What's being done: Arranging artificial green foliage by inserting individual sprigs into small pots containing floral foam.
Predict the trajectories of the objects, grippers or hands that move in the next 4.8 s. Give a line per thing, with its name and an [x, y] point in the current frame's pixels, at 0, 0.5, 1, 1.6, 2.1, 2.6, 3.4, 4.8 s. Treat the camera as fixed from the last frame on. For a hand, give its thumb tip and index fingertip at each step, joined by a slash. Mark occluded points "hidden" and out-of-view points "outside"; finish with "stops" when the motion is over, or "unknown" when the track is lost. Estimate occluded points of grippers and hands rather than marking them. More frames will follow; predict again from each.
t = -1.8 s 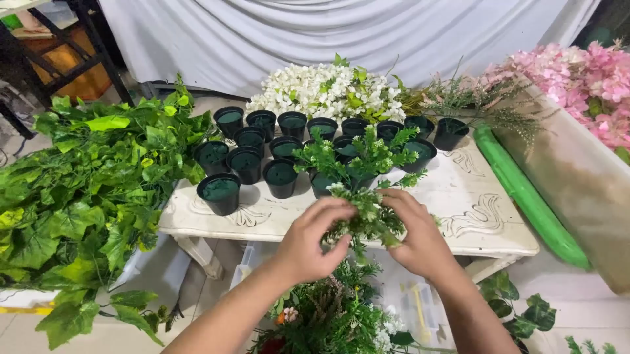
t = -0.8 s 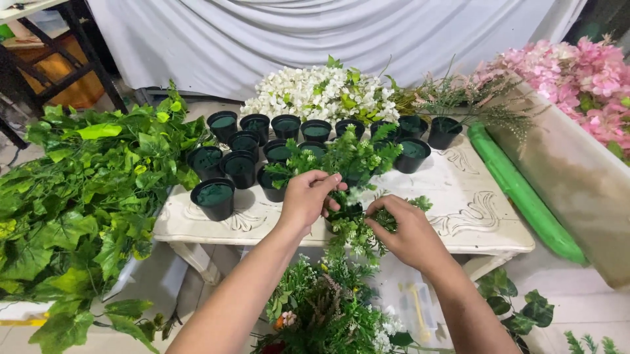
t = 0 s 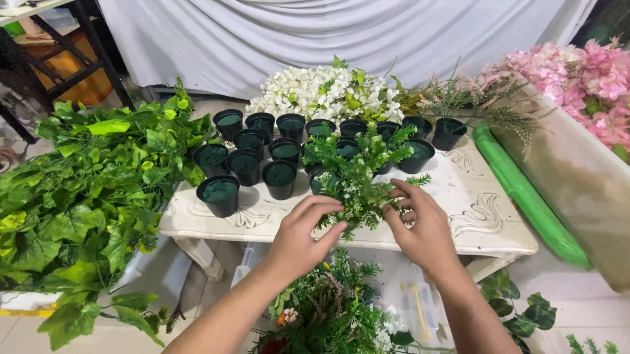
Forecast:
left hand: [344, 223]/[344, 209] [310, 194]/[316, 189] [317, 197]/[318, 187] [346, 233]/[353, 228] [340, 230]/[346, 216] [322, 228]/[326, 221] [335, 248]/[331, 241] [350, 227]/[332, 198]
right hand: [387, 208]/[392, 181] [411, 205]/[411, 196] [405, 204]/[407, 193] [386, 217]/[388, 201] [377, 215]/[372, 204] [399, 202]/[397, 197] [376, 215]/[374, 206] [435, 214]/[426, 212]

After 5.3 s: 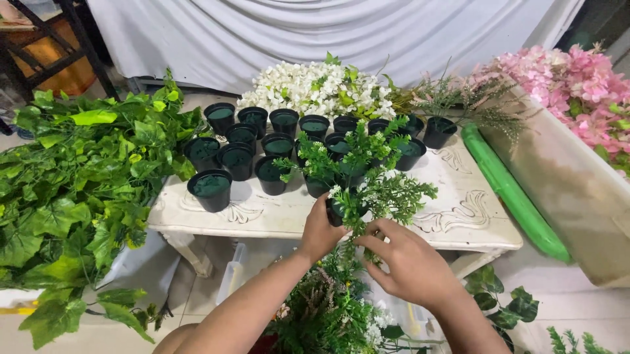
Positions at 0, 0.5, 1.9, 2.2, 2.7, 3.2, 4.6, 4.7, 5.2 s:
small black pot with bushy green foliage: [352, 193] [356, 193] [357, 192] [357, 192] [359, 194] [371, 191] [471, 167] [472, 165] [480, 156]
left hand: [352, 226]/[342, 197] [351, 226]/[333, 190] [357, 225]/[345, 201] [354, 225]/[343, 199] [357, 230]/[335, 202] [359, 226]/[344, 202] [454, 199]/[444, 179] [456, 197]/[447, 177] [459, 186]/[453, 167]
right hand: [362, 262]/[356, 244] [371, 263]/[370, 258] [356, 242]/[354, 224] [359, 277]/[374, 290] [360, 234]/[361, 236] [364, 231]/[375, 232] [458, 200]/[467, 202] [464, 198]/[471, 196] [465, 181]/[463, 193]

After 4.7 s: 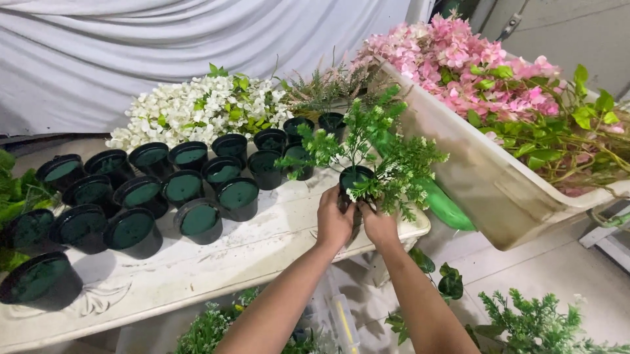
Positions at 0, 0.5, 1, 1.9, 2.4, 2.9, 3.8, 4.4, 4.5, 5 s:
small black pot with bushy green foliage: [360, 167] [367, 155] [364, 146] [353, 161] stops
left hand: [355, 205]/[341, 185] [358, 191]/[347, 171] [355, 178]/[345, 159] [335, 194]/[323, 173] [288, 229]/[275, 206] [217, 265]/[202, 239] [182, 348]/[183, 317] outside outside outside
right hand: [361, 206]/[371, 198] [358, 186]/[364, 197] [362, 175]/[359, 186] [346, 194]/[362, 181] [299, 225]/[314, 201] [239, 270]/[254, 231] [185, 351]/[190, 319] outside outside outside

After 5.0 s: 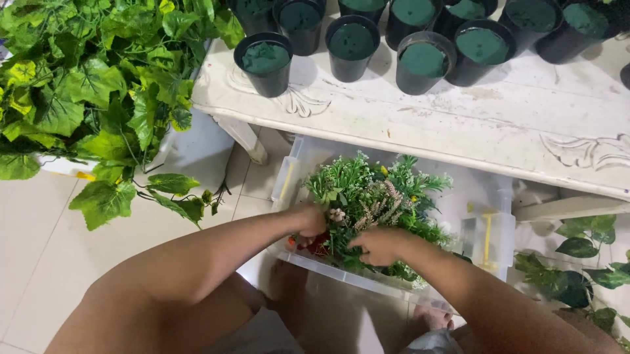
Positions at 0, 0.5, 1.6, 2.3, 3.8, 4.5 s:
spiky green sprig with tiny white flowers: [337, 185] [341, 183] [363, 199] [456, 127] [564, 63] [581, 65]
left hand: [330, 225]/[322, 235] [343, 226]/[338, 221] [361, 249]/[344, 247] [409, 211]/[403, 195] [470, 175]/[464, 163] [482, 147]/[479, 150]
right hand: [363, 257]/[351, 246] [356, 252]/[340, 232] [368, 228]/[364, 227] [425, 186]/[425, 185] [498, 138]/[490, 132] [490, 147]/[477, 144]

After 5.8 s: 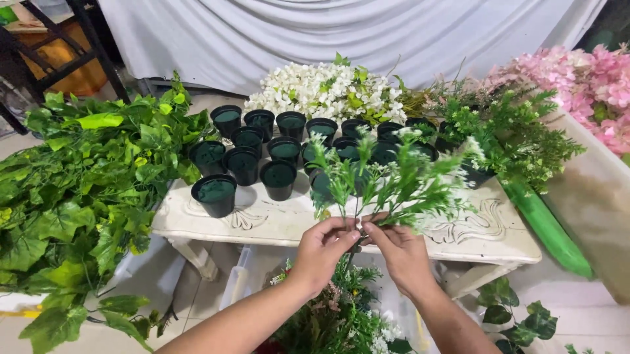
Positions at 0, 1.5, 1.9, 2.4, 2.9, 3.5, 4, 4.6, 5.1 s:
spiky green sprig with tiny white flowers: [379, 187] [362, 183] [342, 177] [362, 186] [352, 182] [360, 180] [356, 176] [364, 178] [383, 182]
left hand: [356, 234]/[358, 225] [354, 230]/[362, 228] [342, 222]/[350, 223] [358, 235]/[361, 237] [347, 228]/[351, 228] [352, 235]/[357, 235] [351, 230]/[356, 230] [354, 229]/[361, 224] [360, 234]/[362, 226]
right hand: [367, 229]/[364, 220] [368, 230]/[365, 216] [366, 226]/[361, 218] [366, 227]/[365, 234] [369, 229]/[364, 222] [384, 222]/[376, 231] [394, 220]/[384, 223] [401, 216]/[389, 218] [380, 225]/[375, 226]

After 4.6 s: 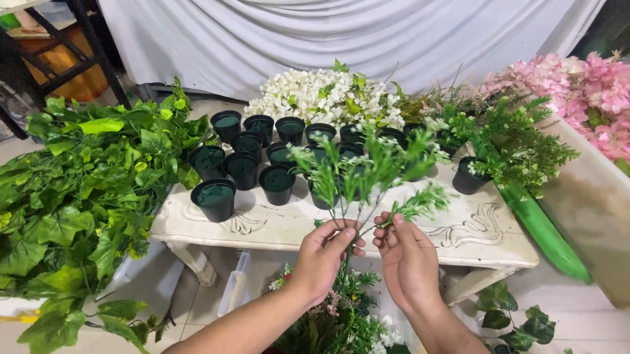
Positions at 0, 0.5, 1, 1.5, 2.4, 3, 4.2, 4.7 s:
spiky green sprig with tiny white flowers: [362, 181] [381, 185] [379, 185] [386, 189] [388, 179] [399, 176] [389, 155] [385, 152]
left hand: [352, 232]/[360, 227] [358, 237]/[360, 229] [352, 233]/[356, 221] [350, 234]/[358, 230] [356, 244]/[361, 237] [360, 240]/[364, 238] [323, 222]/[325, 216] [319, 212]/[320, 212]
right hand: [398, 219]/[386, 221] [378, 227]/[373, 229] [368, 229]/[363, 227] [378, 224]/[377, 220] [365, 235]/[366, 234] [366, 230]/[366, 227] [357, 201]/[360, 195] [355, 199]/[358, 192]

